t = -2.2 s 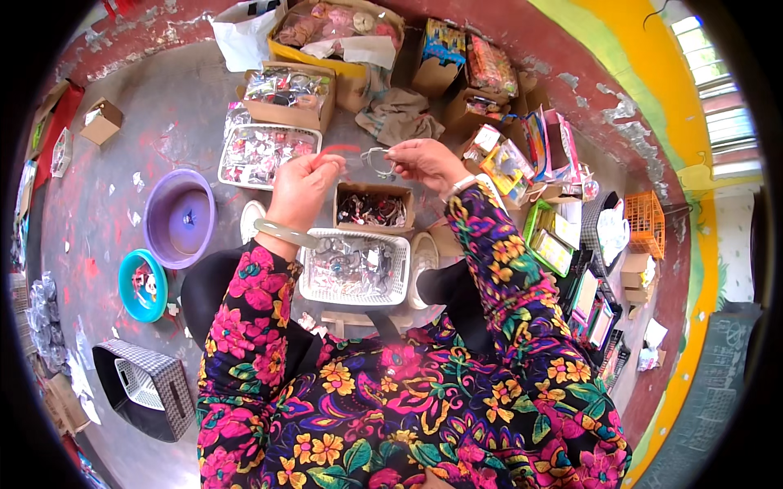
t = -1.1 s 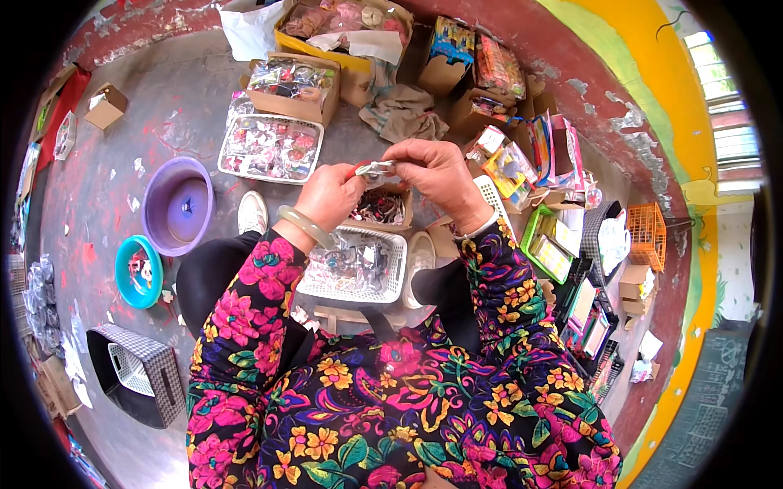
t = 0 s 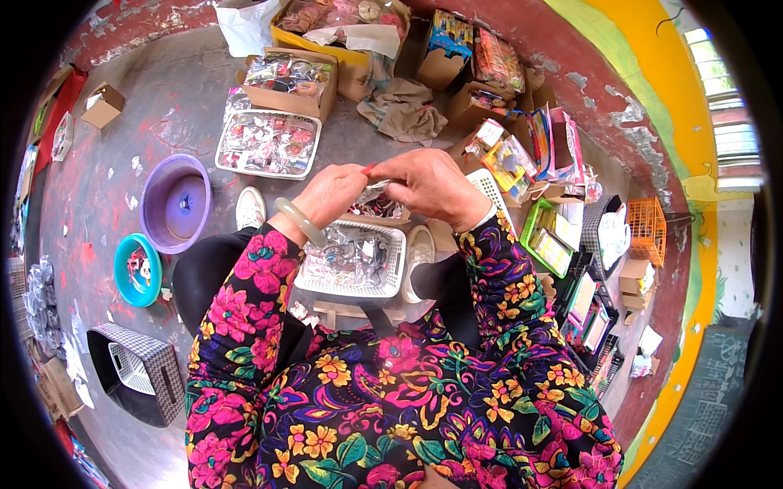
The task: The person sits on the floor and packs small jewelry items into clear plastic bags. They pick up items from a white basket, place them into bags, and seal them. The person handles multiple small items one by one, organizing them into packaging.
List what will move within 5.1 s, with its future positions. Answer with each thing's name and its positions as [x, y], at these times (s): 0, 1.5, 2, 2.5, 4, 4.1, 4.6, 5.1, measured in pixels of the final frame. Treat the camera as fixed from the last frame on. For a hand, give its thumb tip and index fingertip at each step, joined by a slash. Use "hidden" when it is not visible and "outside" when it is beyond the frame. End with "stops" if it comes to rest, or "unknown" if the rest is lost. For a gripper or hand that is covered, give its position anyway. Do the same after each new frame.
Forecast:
small clear plastic bag: [371, 191] [372, 192] [372, 193] [370, 189] [366, 185] [366, 185] [367, 181] [377, 159]
pale gray-green hair tie: [373, 188] [373, 194] [375, 195] [371, 192] [368, 190] [368, 190] [369, 186] [378, 167]
red adhesive backing strip: [369, 169] [370, 168] [370, 164] [365, 160] [366, 154] [368, 155] [367, 153] [375, 124]
left hand: [360, 178]/[371, 182] [364, 168]/[381, 178] [365, 163]/[382, 172] [357, 157]/[375, 166] [350, 150]/[372, 151] [356, 152]/[376, 155] [350, 151]/[371, 155] [356, 139]/[370, 145]
right hand: [390, 183]/[378, 173] [386, 175]/[382, 167] [384, 176]/[378, 165] [392, 172]/[373, 164] [388, 186]/[377, 169] [388, 186]/[380, 172] [387, 169]/[383, 150] [394, 140]/[391, 153]

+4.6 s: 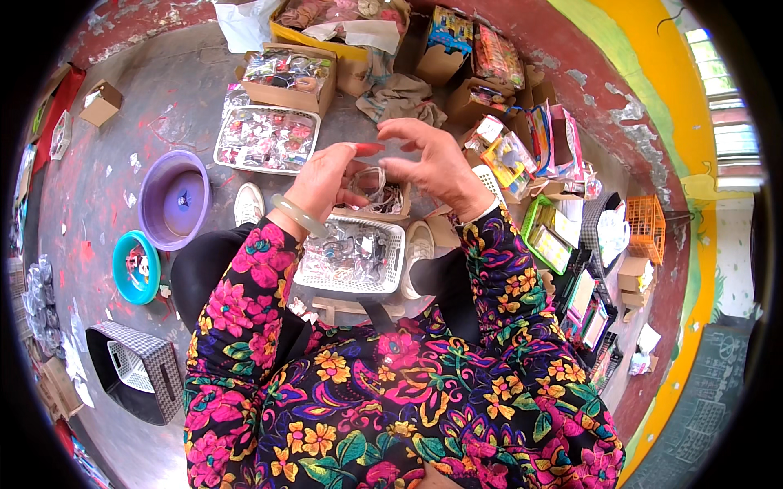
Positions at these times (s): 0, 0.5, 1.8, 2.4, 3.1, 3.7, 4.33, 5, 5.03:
small clear plastic bag: [367, 176] [377, 153] [362, 144] [371, 157] [391, 124] [380, 127] stops
pale gray-green hair tie: [368, 181] [378, 162] [365, 155] [372, 166] [389, 135] [373, 139] stops
red adhesive backing strip: [367, 148] [375, 119] [353, 114] [366, 133] [403, 98] [396, 104] [395, 100] [399, 108] [399, 108]
left hand: [349, 145]/[370, 150] [355, 134]/[370, 139] [348, 143]/[355, 140] [354, 145]/[365, 144] [369, 156]/[373, 156] [369, 168]/[365, 155] [366, 161]/[369, 152] stops
right hand: [387, 164]/[383, 145] [394, 135]/[391, 148] [383, 156]/[379, 159] [390, 138]/[385, 143] [416, 120]/[407, 124] [404, 127]/[394, 132] [403, 126]/[392, 129] [397, 128]/[386, 129] [397, 129]/[386, 129]

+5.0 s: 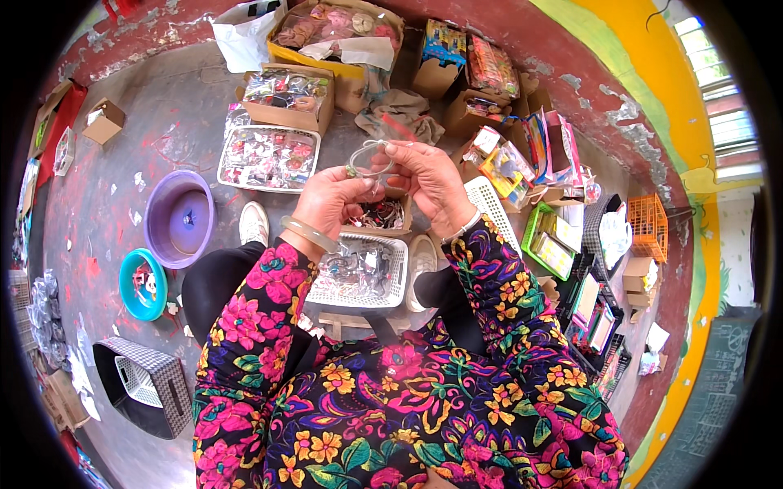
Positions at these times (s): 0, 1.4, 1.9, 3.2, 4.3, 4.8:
small clear plastic bag: [377, 149] [365, 172] [364, 173] [367, 197] hidden hidden
pale gray-green hair tie: [371, 158] [367, 180] [365, 179] hidden hidden hidden
red adhesive backing strip: [396, 126] [357, 145] [358, 150] hidden hidden hidden
left hand: [368, 178]/[370, 174] [344, 157]/[359, 154] [351, 159]/[364, 154] [367, 178]/[375, 174] [354, 191]/[361, 185] [356, 189]/[364, 181]
right hand: [395, 147]/[385, 147] [383, 156]/[376, 161] [384, 152]/[379, 152] [375, 177]/[379, 177] [364, 185]/[369, 185] [369, 183]/[374, 181]

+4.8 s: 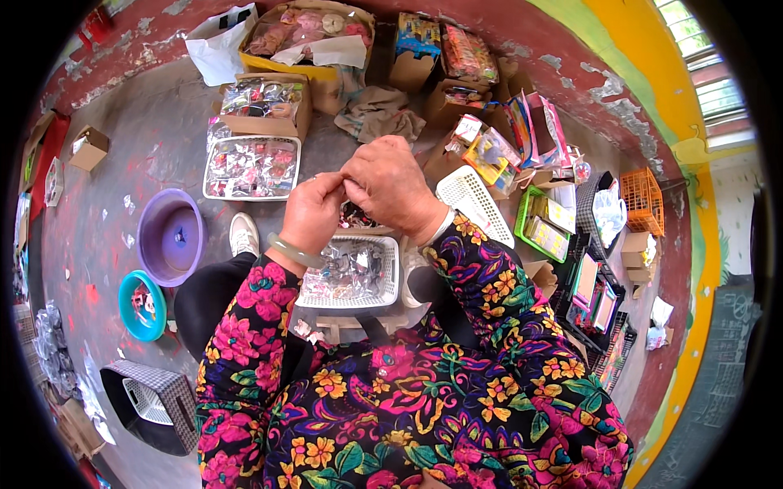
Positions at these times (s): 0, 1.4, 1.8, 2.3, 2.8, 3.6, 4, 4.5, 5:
left hand: [340, 189]/[347, 180] [344, 185]/[352, 179] [346, 186]/[353, 180] [347, 177]/[355, 172] [337, 166]/[352, 163] [337, 169]/[350, 167] [333, 173]/[344, 171] [330, 179]/[342, 176] [325, 180]/[338, 178]
right hand: [352, 181]/[356, 179] [355, 181]/[359, 178] [357, 181]/[359, 177] [358, 170]/[359, 167] [400, 146]/[394, 143] [527, 286]/[527, 285] [495, 322]/[493, 317] [499, 319]/[507, 308] [503, 336]/[510, 329]

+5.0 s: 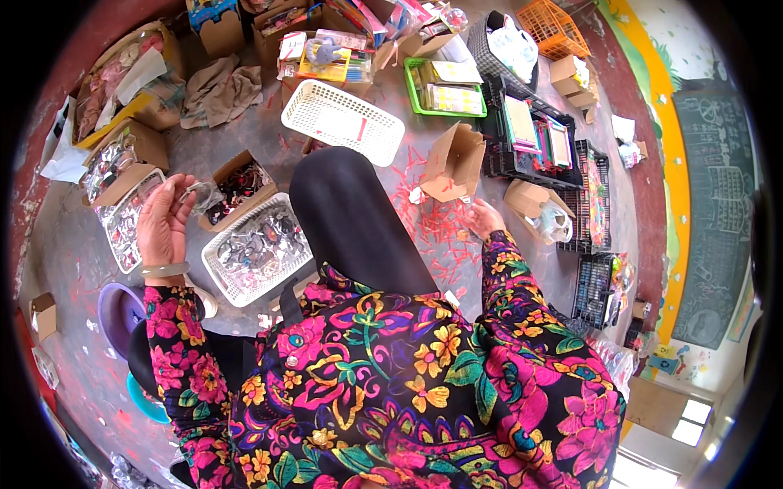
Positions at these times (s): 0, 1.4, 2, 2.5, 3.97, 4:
small clear plastic bag: [199, 197] [208, 197] [155, 192] [164, 187] [177, 195] [176, 196]
pale gray-green hair tie: [197, 197] [207, 197] [155, 192] [164, 187] [177, 195] [176, 196]
left hand: [166, 187]/[177, 176] [171, 185]/[183, 176] [131, 190]/[140, 174] [139, 188]/[143, 174] [147, 192]/[154, 179] [147, 193]/[154, 179]
right hand: [470, 211]/[475, 201] [432, 170]/[431, 176] [157, 177]/[157, 170] [161, 163]/[161, 166] [167, 168]/[162, 167] [166, 168]/[162, 166]

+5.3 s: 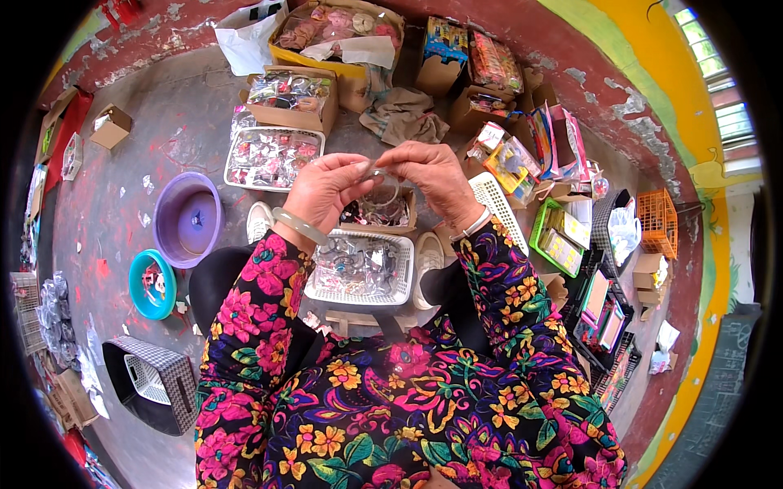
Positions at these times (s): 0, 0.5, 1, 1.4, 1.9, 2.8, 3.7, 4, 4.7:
small clear plastic bag: [378, 188] [373, 180] [375, 187] [373, 182] [372, 182] [373, 186] [375, 181] [379, 185] [408, 223]
pale gray-green hair tie: [379, 188] [373, 179] [375, 186] [371, 181] [372, 182] [373, 186] [375, 178] [379, 184] [409, 223]
left hand: [357, 163]/[366, 159] [354, 158]/[361, 156] [363, 161]/[369, 163] [347, 154]/[355, 151] [353, 155]/[361, 151] [364, 162]/[370, 166] [357, 159]/[365, 162] [362, 161]/[372, 165] [343, 141]/[357, 144]
right hand: [397, 170]/[383, 165] [393, 150]/[383, 145] [381, 165]/[378, 165] [403, 152]/[400, 152] [389, 160]/[385, 161] [387, 167]/[384, 169] [396, 153]/[393, 159] [408, 161]/[404, 165] [425, 215]/[423, 217]

